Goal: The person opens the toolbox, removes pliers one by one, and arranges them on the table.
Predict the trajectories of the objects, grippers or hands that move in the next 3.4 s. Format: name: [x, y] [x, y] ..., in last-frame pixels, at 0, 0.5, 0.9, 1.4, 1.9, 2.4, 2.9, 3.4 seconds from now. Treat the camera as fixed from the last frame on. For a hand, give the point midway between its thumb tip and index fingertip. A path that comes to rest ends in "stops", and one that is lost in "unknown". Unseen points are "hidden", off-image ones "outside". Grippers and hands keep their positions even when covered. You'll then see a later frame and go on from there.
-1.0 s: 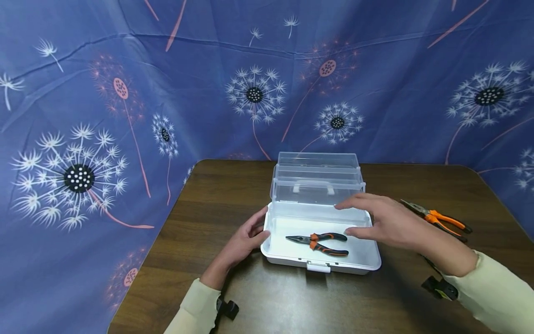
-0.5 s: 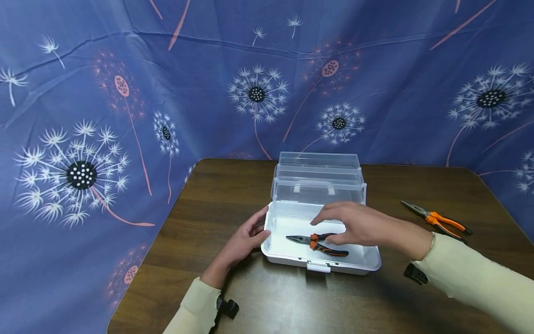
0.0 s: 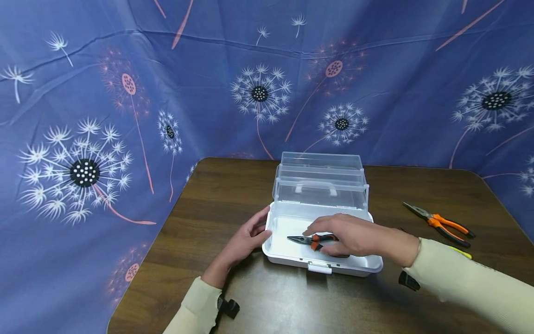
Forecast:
black and orange needle-nose pliers: [318, 243] [318, 244] [318, 244] [318, 247] [321, 250] [325, 244] [340, 224] [376, 189]
right hand: [317, 246] [322, 251] [325, 254] [330, 255] [335, 258] [336, 254] [353, 236] [387, 202]

